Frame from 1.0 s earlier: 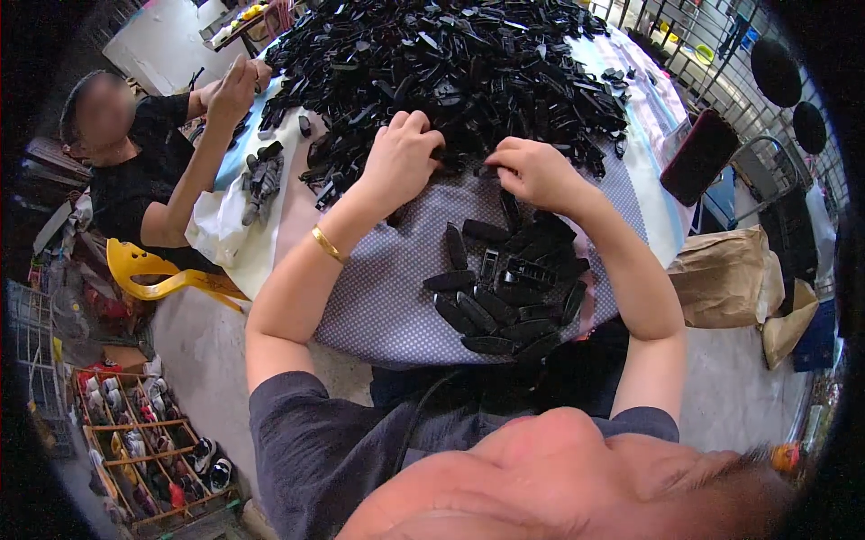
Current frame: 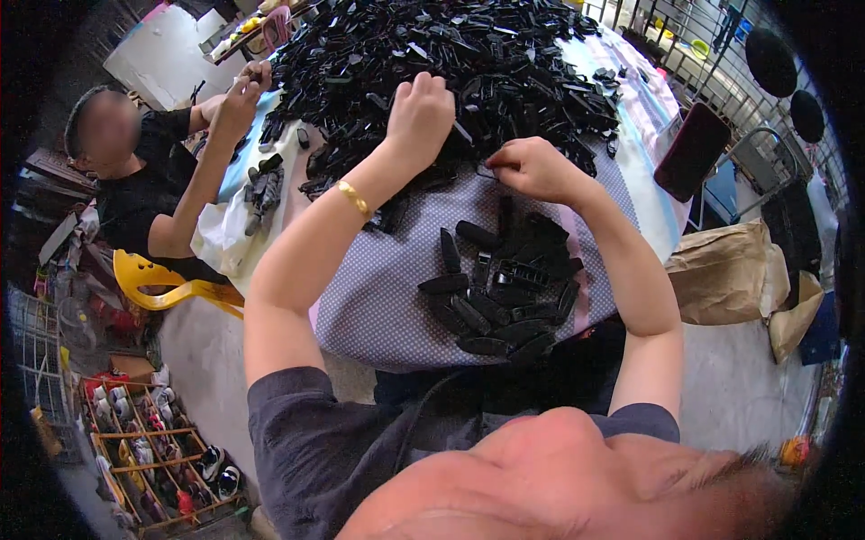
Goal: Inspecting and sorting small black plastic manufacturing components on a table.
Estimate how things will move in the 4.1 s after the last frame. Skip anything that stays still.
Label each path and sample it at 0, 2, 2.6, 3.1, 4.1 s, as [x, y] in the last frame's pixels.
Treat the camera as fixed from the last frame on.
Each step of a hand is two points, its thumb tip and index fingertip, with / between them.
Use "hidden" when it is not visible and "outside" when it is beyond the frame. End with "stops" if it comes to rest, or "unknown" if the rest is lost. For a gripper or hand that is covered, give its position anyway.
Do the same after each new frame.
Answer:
left hand: [437, 110]/[435, 104] [503, 223]/[512, 197] [477, 165]/[478, 156] [483, 162]/[482, 148] [497, 202]/[500, 183]
right hand: [500, 176]/[490, 168] [516, 148]/[508, 130] [517, 140]/[518, 133] [520, 166]/[524, 147] [535, 148]/[535, 136]

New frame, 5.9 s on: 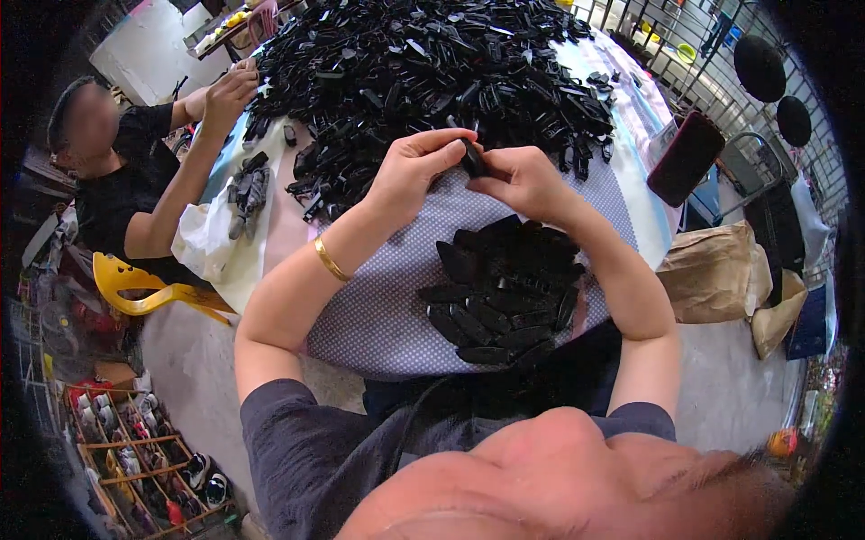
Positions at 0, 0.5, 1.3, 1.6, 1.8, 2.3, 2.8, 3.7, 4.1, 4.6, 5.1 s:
black plastic clip: hidden [499, 173] [476, 140] [474, 141] [479, 145] [479, 149] hidden hidden hidden hidden hidden
left hand: [458, 151]/[471, 138] [479, 185]/[504, 161] [473, 154]/[476, 134] [467, 152]/[471, 131] [471, 151]/[476, 131] [463, 139]/[478, 129] [516, 243]/[528, 220] [457, 144]/[462, 131] [457, 140]/[471, 132] [461, 154]/[466, 131] [467, 151]/[465, 115]
right hand: [477, 193]/[477, 175] [551, 162]/[551, 150] [487, 150]/[482, 131] [483, 162]/[481, 139] [477, 163]/[481, 137] [475, 174]/[478, 160] [491, 156]/[468, 136] [479, 160]/[476, 131] [484, 156]/[478, 129] [484, 160]/[476, 133] [477, 160]/[482, 138]

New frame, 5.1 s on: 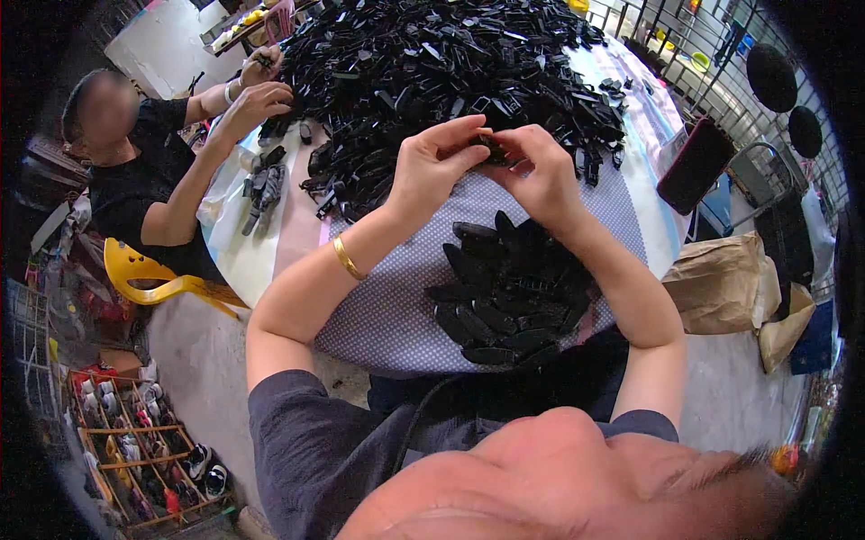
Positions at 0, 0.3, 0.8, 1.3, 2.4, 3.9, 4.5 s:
small pile of black plastic clips: [514, 292] [514, 292] [514, 292] [514, 292] [514, 292] [514, 292] [558, 319]
black plastic clip: hidden hidden [517, 169] hidden [481, 139] hidden hidden
left hand: [480, 154]/[479, 118] [478, 151]/[491, 134] [500, 187]/[507, 161] [475, 186]/[493, 155] [475, 153]/[480, 129] [422, 203]/[424, 154] [520, 331]/[513, 253]
right hand: [491, 163]/[495, 141] [481, 180]/[489, 163] [536, 154]/[522, 136] [483, 179]/[477, 173] [491, 159]/[488, 136] [492, 207]/[470, 186] [526, 241]/[507, 244]

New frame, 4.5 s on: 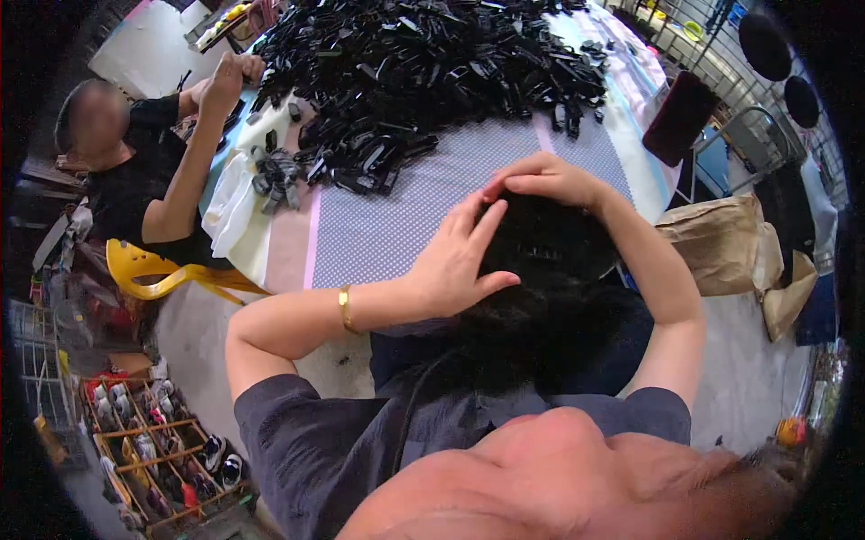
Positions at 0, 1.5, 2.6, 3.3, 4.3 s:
black plastic clip: hidden hidden hidden [465, 120] [486, 123]
left hand: [511, 280]/[498, 203] [435, 123]/[422, 93] [456, 154]/[472, 123] [460, 126]/[466, 113] [466, 109]/[473, 85]
right hand: [511, 191]/[493, 196] [478, 108]/[485, 87] [482, 192]/[467, 175] [496, 129]/[494, 100] [475, 146]/[480, 130]

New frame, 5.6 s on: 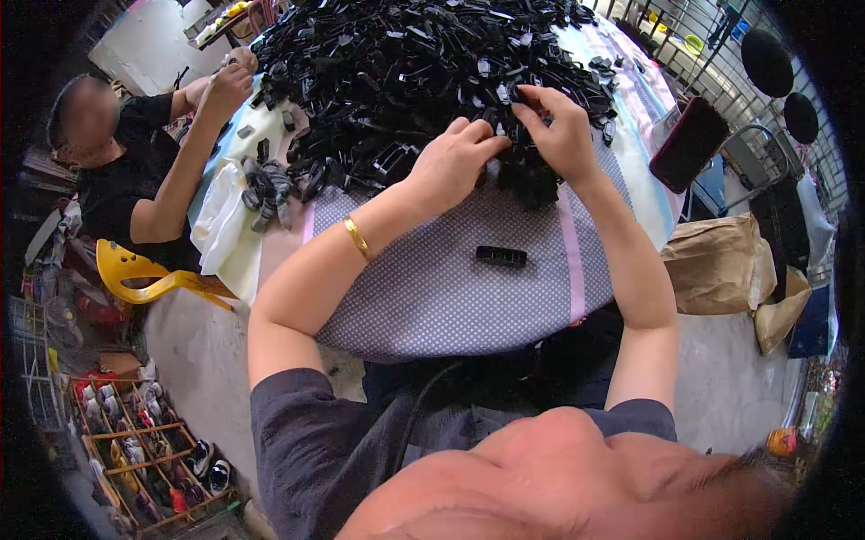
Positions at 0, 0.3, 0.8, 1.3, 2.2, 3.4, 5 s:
black plastic clip: hidden [485, 122] [487, 125] [491, 135] [514, 238] stops
left hand: [481, 159]/[502, 144] [473, 133]/[475, 119] [481, 132]/[487, 114] [480, 127]/[493, 116] [490, 211]/[500, 187] [467, 123]/[465, 95] [440, 101]/[451, 89]
right hand: [517, 107]/[520, 90] [512, 124]/[512, 105] [493, 142]/[495, 122] [487, 155]/[491, 141] [484, 156]/[467, 148] [483, 130]/[476, 104] [469, 137]/[475, 130]

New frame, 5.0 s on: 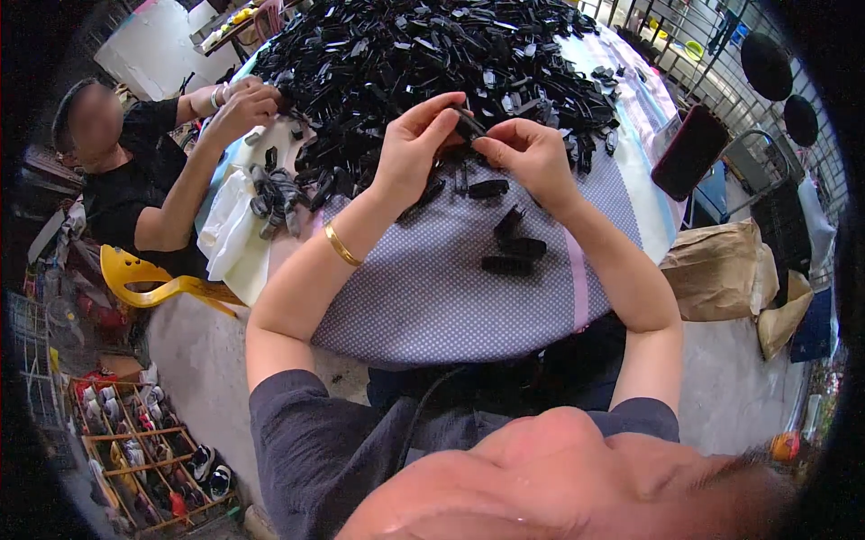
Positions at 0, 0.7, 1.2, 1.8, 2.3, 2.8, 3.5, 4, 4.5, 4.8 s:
black plastic clip: [468, 123] [516, 134] [644, 183] [647, 194] stops
black plastic clip: [488, 189] [488, 189] [495, 190] [448, 157] [447, 148] [457, 149] [454, 157] [451, 146] [457, 182] [465, 266]
left hand: [450, 112]/[460, 99] [476, 146]/[471, 125] [495, 186]/[505, 167] [445, 155]/[448, 134] [437, 157]/[438, 134] [433, 150]/[437, 127] [430, 150]/[450, 134] [440, 142]/[451, 122] [473, 195]/[467, 143] [487, 234]/[483, 225]
right hand: [477, 147]/[483, 140] [529, 145]/[516, 137] [628, 189]/[631, 175] [464, 180]/[470, 167] [468, 138]/[454, 134] [454, 157]/[455, 141] [447, 181]/[449, 156] [469, 167]/[460, 144] [481, 199]/[482, 182] [505, 115]/[503, 102]

